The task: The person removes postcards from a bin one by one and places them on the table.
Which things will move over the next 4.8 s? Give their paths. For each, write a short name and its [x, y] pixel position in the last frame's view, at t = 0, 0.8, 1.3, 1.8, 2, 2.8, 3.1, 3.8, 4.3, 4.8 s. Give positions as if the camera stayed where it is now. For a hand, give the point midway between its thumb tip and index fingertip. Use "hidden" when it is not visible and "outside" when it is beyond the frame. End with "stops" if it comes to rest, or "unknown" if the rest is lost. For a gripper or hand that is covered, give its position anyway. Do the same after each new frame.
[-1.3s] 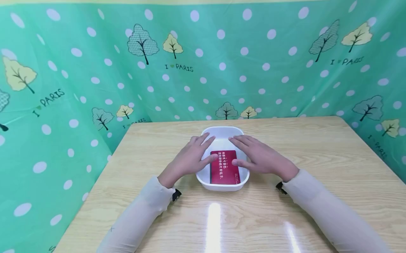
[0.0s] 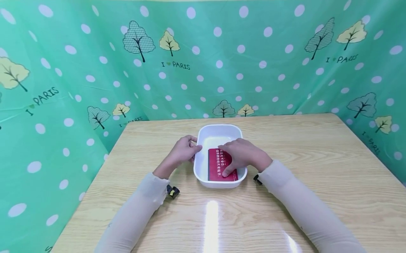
red postcard: [223, 164] [223, 163] [223, 159] [225, 143] [232, 132] [264, 130] [267, 139] [263, 148] [262, 153] [261, 157]
right hand: [218, 162] [219, 155] [221, 143] [232, 125] [243, 114] [277, 110] [275, 119] [266, 133] [261, 143] [260, 147]

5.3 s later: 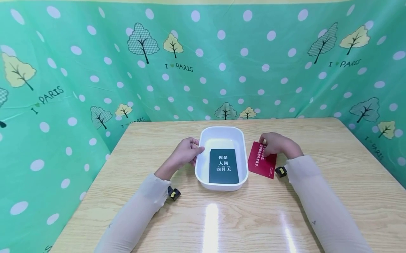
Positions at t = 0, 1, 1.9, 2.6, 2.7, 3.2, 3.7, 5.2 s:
dark green postcard with large characters 你是人间四月天: [223, 166] [223, 166] [223, 166] [224, 165] [224, 165] [222, 164] [222, 160] [258, 133]
right hand: [261, 150] [226, 141] [218, 158] [219, 162] [218, 161] [216, 154] [220, 141] [266, 113]

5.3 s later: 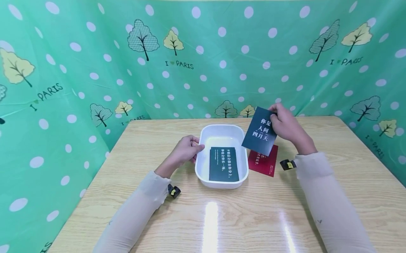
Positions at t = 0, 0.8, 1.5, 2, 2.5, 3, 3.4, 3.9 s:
dark green postcard with large characters 你是人间四月天: [261, 131] [265, 145] [263, 154] [263, 157] stops
right hand: [270, 111] [269, 126] [260, 144] [261, 147] [260, 149] [255, 140] [245, 127] [225, 140]

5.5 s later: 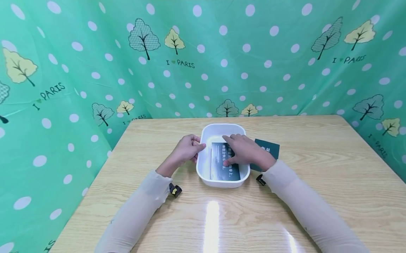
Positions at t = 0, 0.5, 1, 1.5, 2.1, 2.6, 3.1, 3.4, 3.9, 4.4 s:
dark green postcard with two long lines of text: [225, 162] [224, 157] [224, 154] [226, 144] [249, 125] [273, 121] [273, 139] [270, 145] [267, 152] [267, 154]
right hand: [221, 151] [221, 146] [223, 139] [229, 129] [262, 106] [288, 99] [278, 118] [273, 125] [270, 137] [270, 144]

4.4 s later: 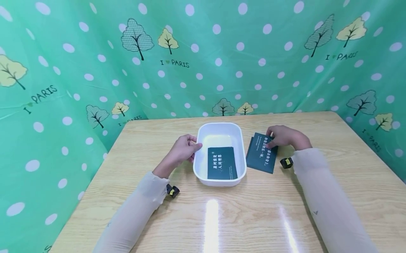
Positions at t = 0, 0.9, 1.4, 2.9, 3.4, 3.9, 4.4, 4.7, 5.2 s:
right hand: [266, 142] [262, 143] [262, 143] [218, 143] [216, 153] [217, 159] [217, 157] [216, 154] [216, 145]

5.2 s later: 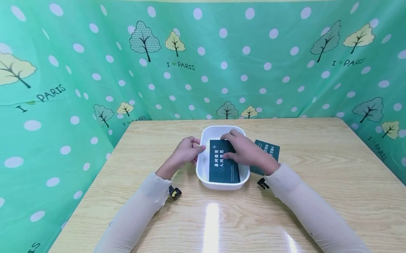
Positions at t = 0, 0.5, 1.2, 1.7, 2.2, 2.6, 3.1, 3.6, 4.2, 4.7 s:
dark green postcard with a star and two short lines of text: [224, 161] [226, 154] [241, 134] [262, 127] [269, 141] [266, 151] [266, 155] [265, 157] stops
right hand: [219, 148] [226, 135] [249, 114] [273, 106] [275, 119] [268, 132] [264, 138] [264, 144] [263, 146] [248, 133]

